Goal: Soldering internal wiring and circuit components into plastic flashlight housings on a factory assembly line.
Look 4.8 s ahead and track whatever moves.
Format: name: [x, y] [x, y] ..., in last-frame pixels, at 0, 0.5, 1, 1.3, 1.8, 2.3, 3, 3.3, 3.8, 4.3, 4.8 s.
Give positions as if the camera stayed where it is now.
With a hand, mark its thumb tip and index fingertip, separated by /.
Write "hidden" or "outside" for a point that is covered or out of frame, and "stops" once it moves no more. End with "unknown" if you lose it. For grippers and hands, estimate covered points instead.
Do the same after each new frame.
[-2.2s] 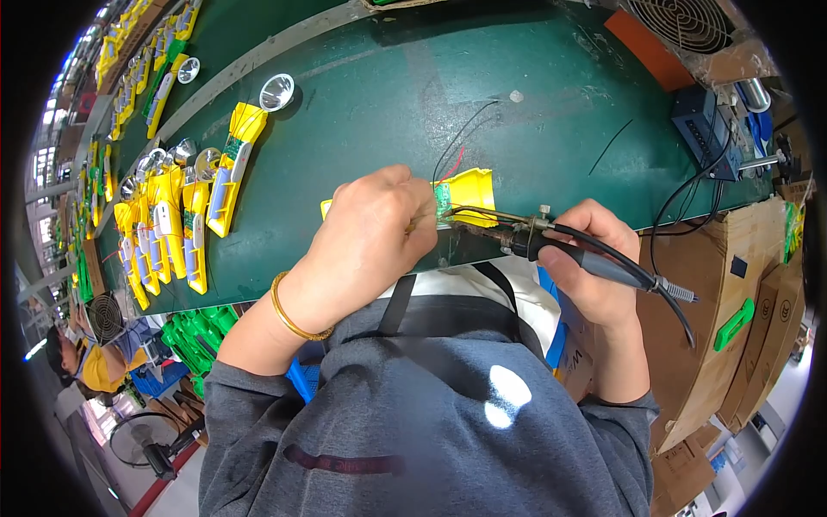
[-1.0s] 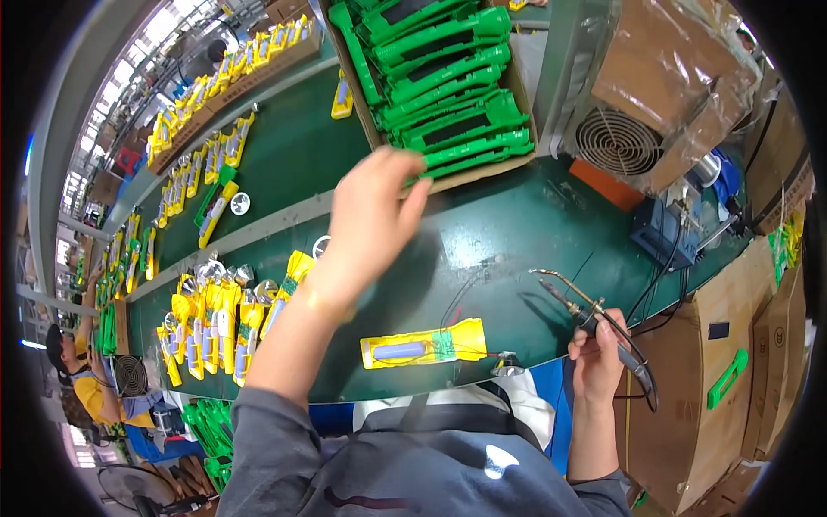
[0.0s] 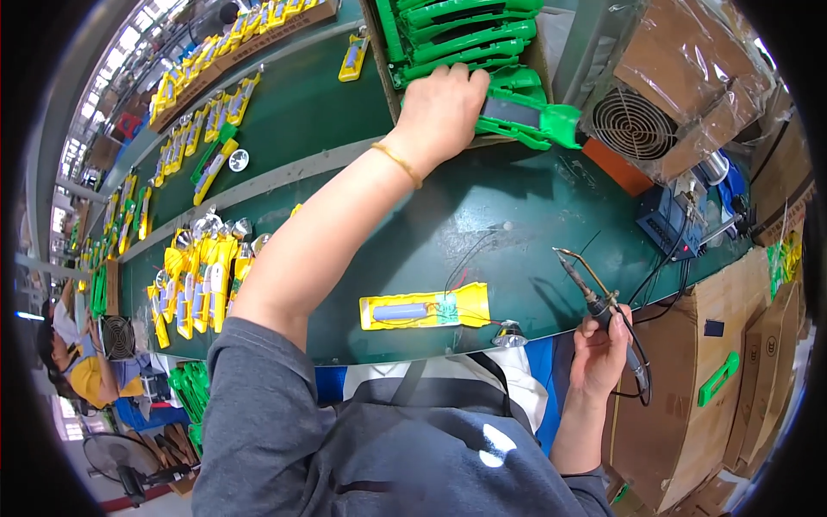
soldering iron with solder feed tube: [607, 317] [613, 319] [613, 314] [609, 311] [601, 306] [590, 284] [525, 273] [510, 286] [497, 292] [496, 293] [508, 288]
green flashlight half shell: [501, 127] [497, 216] [506, 214] [506, 214] [427, 261] [450, 292] stops
green flashlight half shell: [504, 112] [499, 198] [508, 197] [496, 153] [477, 212] stops
left hand: [463, 112]/[467, 93] [497, 210]/[475, 164] [504, 191]/[497, 176] [467, 158]/[472, 151] [412, 257]/[412, 246] [502, 288]/[503, 279] [395, 292]/[394, 287] [395, 286]/[395, 291] [392, 284]/[391, 283] stops
right hand: [619, 315]/[612, 309] [626, 319]/[618, 313] [625, 314]/[616, 308] [623, 312]/[615, 301] [616, 304]/[604, 294] [603, 278]/[590, 272] [531, 264]/[528, 271] [504, 282]/[507, 278] [477, 295]/[487, 287] [480, 294]/[486, 287] [494, 288]/[498, 284]

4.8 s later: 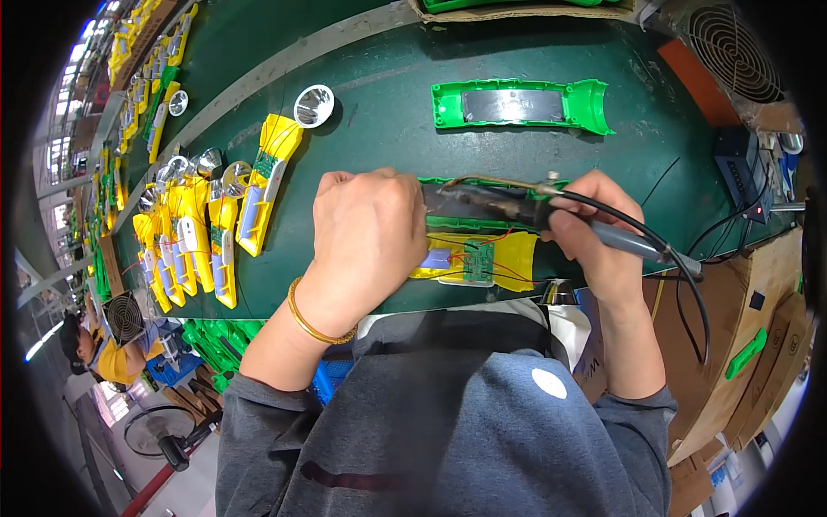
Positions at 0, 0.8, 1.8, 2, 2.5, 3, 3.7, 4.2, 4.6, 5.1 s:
soldering iron with solder feed tube: [569, 222] [602, 216] [659, 239] [649, 238] [637, 227] [642, 218] [636, 208] [650, 203] [674, 204] [650, 228]
left hand: [404, 210]/[403, 209] [486, 255]/[492, 235] [496, 216]/[496, 215] [501, 209]/[493, 209] [501, 206]/[496, 206] [507, 206]/[501, 206] [493, 208]/[498, 203] [494, 208]/[499, 206] [503, 209]/[504, 206] [506, 207]/[504, 203]
right hand: [550, 221]/[555, 215] [615, 210]/[598, 197] [672, 235]/[657, 223] [646, 236]/[646, 227] [625, 226]/[628, 215] [638, 212]/[639, 207] [622, 205]/[622, 198] [636, 204]/[638, 199] [676, 197]/[667, 194] [663, 228]/[646, 211]

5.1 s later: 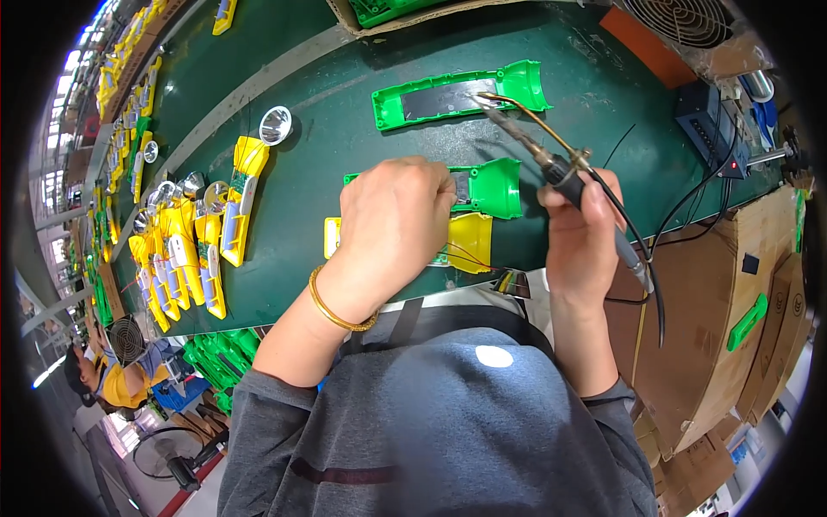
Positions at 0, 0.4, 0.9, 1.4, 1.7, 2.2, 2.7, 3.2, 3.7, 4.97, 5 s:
soldering iron with solder feed tube: [579, 191] [583, 191] [581, 185] [580, 183] [561, 165] [530, 184] [522, 202] [517, 206] [523, 204] [601, 197] [600, 197]
left hand: [438, 195]/[435, 191] [390, 161]/[387, 153] [343, 225]/[368, 209] [371, 207]/[368, 188] [380, 197]/[377, 173] [373, 204]/[379, 194] [371, 199]/[372, 194] [369, 201]/[371, 199] [374, 202]/[373, 200] [366, 192]/[358, 192] [364, 191]/[358, 192]
right hand: [591, 188]/[574, 176] [602, 186]/[585, 176] [601, 178]/[583, 174] [598, 177]/[581, 166] [577, 156]/[560, 148] [528, 175]/[529, 165] [503, 200]/[509, 186] [493, 208]/[505, 197] [502, 207]/[511, 196] [587, 179]/[582, 182] [588, 178]/[583, 182]

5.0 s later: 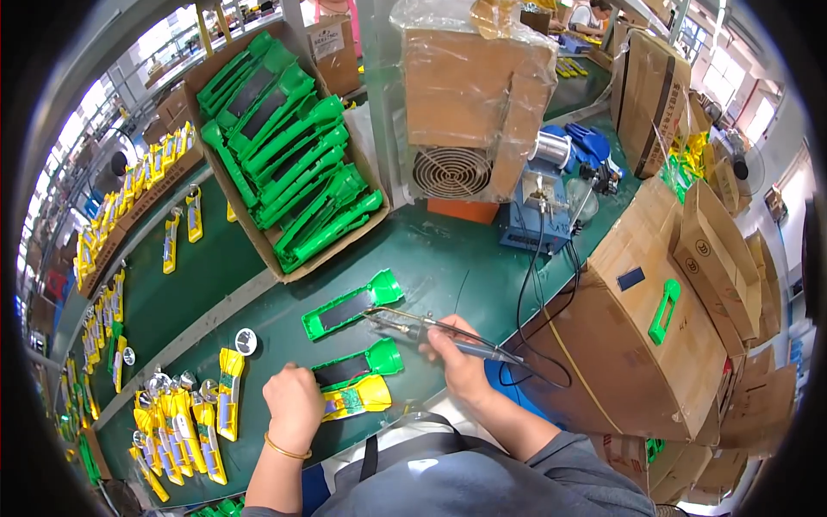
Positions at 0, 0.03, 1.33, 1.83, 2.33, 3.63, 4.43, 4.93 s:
soldering iron with solder feed tube: [446, 339] [445, 339] [459, 331] [451, 321] [456, 335] [388, 362] [442, 400] [436, 395]
yellow flashlight housing with circuit board: [346, 401] [346, 401] [328, 409] [188, 278] [193, 310] stops
yellow flashlight housing with circuit board: [229, 393] [229, 393] [229, 393] [229, 393] [273, 406] [342, 384] [349, 386] [349, 386]
green flashlight half shell: [351, 367] [351, 367] [327, 387] [178, 271] [183, 302] stops
left hand: [308, 385]/[304, 386] [307, 385]/[303, 386] [325, 422]/[319, 387] [194, 299]/[174, 282] [282, 416]/[277, 387] [347, 396]/[344, 390] stops
right hand: [430, 333]/[431, 336] [430, 333]/[432, 336] [448, 320]/[448, 322] [456, 316]/[454, 316] [463, 330]/[459, 329] [381, 357]/[378, 353] [434, 403]/[440, 393] [429, 397]/[433, 387]

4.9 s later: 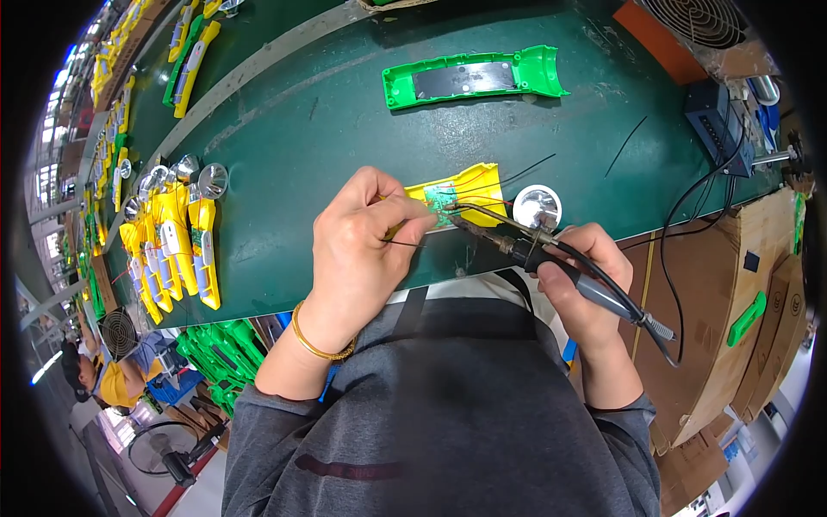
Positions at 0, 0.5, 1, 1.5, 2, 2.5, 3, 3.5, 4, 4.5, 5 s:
soldering iron with solder feed tube: [556, 269] [565, 266] [563, 262] [584, 252] [505, 189] [525, 200] [544, 211] [560, 273] [569, 267] [565, 264] [514, 189]
right hand: [545, 267]/[556, 254] [554, 265]/[565, 251] [551, 260]/[561, 248] [581, 252]/[582, 238] [514, 169]/[492, 158] unknown

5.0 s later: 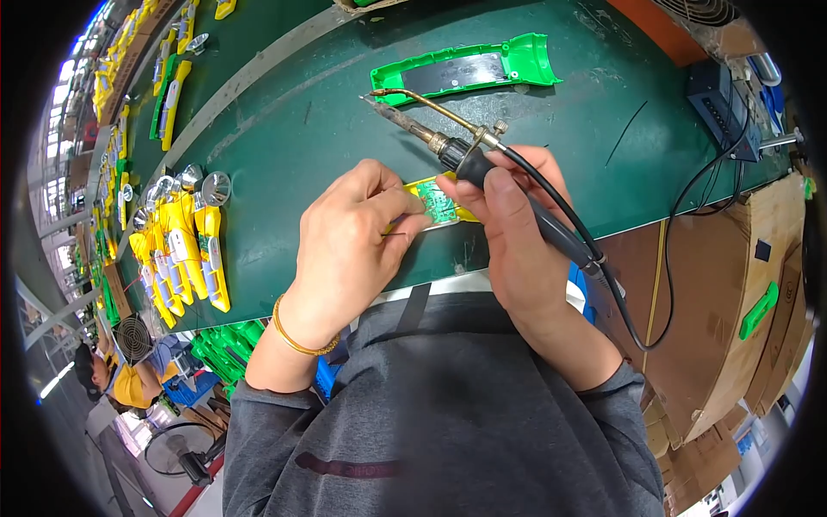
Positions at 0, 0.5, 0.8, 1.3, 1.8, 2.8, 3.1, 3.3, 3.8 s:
soldering iron with solder feed tube: [501, 185] [500, 181] [574, 198] [579, 241] [572, 238] [603, 231] [661, 215] [660, 200] [659, 197]
green flashlight half shell: [463, 71] [463, 71] [463, 71] [463, 71] [463, 71] [463, 71] [461, 74] [441, 67] [403, 154]
left hand: [415, 225]/[411, 208] [406, 240]/[415, 222] [417, 225]/[419, 213] [418, 219]/[416, 214] [419, 221]/[416, 214] [423, 223]/[415, 220] [433, 106]/[427, 82] [406, 104]/[408, 92] [507, 184]/[519, 169]
right hand: [496, 174]/[484, 157] [496, 169]/[484, 153] [590, 198]/[574, 176] [577, 245]/[586, 227] [553, 244]/[568, 228] [603, 231]/[604, 217] [673, 209]/[656, 197] [678, 197]/[661, 187] [679, 197]/[662, 183]

